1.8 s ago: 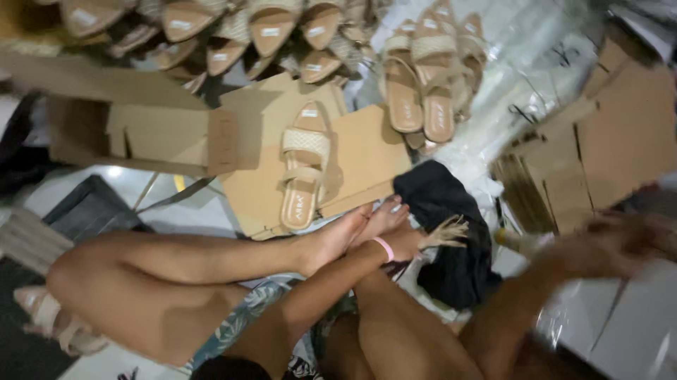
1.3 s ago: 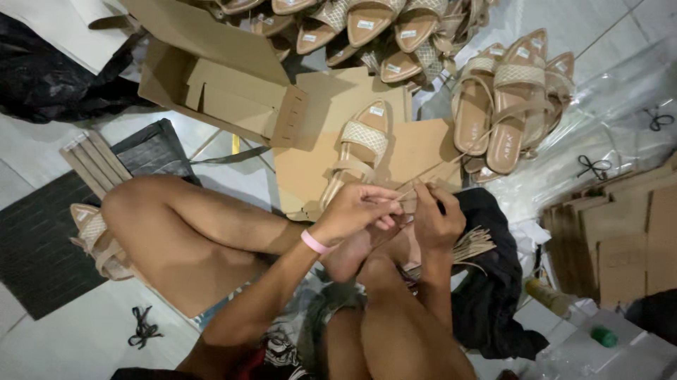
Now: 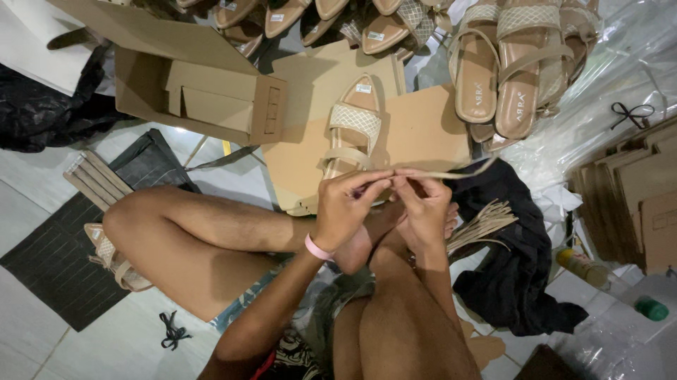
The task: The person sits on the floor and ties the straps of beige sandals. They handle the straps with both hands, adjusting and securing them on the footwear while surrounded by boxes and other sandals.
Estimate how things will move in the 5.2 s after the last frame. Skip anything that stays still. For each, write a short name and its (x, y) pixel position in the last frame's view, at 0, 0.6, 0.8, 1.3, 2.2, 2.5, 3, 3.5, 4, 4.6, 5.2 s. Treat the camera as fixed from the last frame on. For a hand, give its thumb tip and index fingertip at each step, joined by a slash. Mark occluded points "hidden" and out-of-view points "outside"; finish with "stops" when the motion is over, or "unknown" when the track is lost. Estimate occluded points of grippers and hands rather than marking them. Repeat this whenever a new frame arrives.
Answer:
beige sandal with woven band: (352, 132) (354, 133) (364, 144) (366, 146) (371, 149) (375, 149) (374, 148) (379, 145) (380, 141) (376, 137) (376, 136)
single thin beige strap: (439, 175) (423, 142) (425, 154) (427, 158) (429, 156) (432, 157) (429, 160) (433, 163) (438, 166) (437, 153) (437, 155)
left hand: (385, 183)/(387, 169) (369, 139)/(365, 141) (365, 149)/(368, 147) (371, 162)/(378, 152) (376, 154)/(383, 153) (377, 154)/(383, 153) (378, 156)/(383, 150) (380, 150)/(383, 144) (382, 150)/(384, 141) (388, 145)/(387, 149) (388, 146)/(383, 150)
right hand: (396, 180)/(397, 171) (393, 141)/(394, 134) (392, 146)/(390, 141) (395, 148)/(396, 145) (396, 147)/(399, 144) (396, 148)/(399, 146) (393, 153)/(397, 150) (392, 153)/(398, 146) (400, 152)/(402, 148) (398, 143)/(402, 138) (400, 142)/(401, 140)

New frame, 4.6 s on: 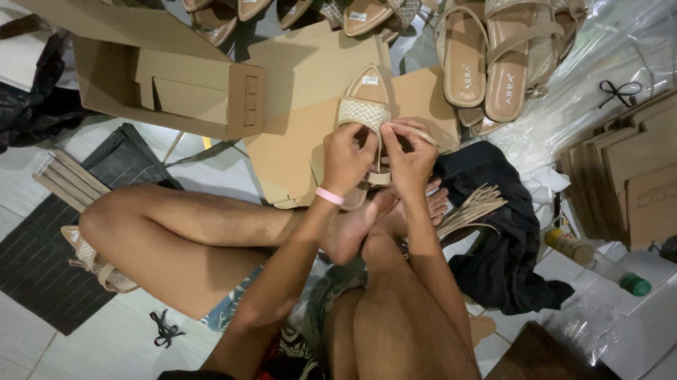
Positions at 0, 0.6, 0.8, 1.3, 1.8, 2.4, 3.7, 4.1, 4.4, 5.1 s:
left hand: (376, 132)/(375, 135) (376, 133)/(371, 137) (376, 133)/(377, 137) (371, 130)/(370, 134) (370, 129)/(370, 132) (367, 133)/(367, 136) (373, 138)/(374, 134) (386, 133)/(388, 134) (386, 134)/(389, 136) (391, 139)/(392, 144)
right hand: (386, 129)/(389, 124) (388, 128)/(389, 126) (389, 129)/(390, 125) (384, 129)/(384, 126) (383, 127)/(384, 123) (379, 130)/(380, 126) (384, 133)/(385, 130) (396, 141)/(401, 137) (390, 141)/(396, 130) (391, 143)/(401, 136)

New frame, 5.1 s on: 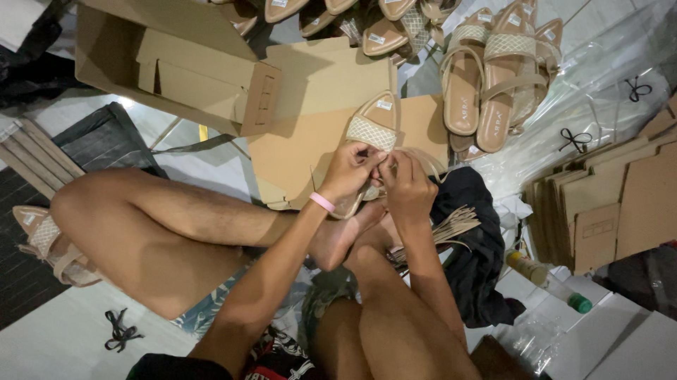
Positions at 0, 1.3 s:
right hand: (385, 158)/(396, 153) (405, 170)/(413, 160)

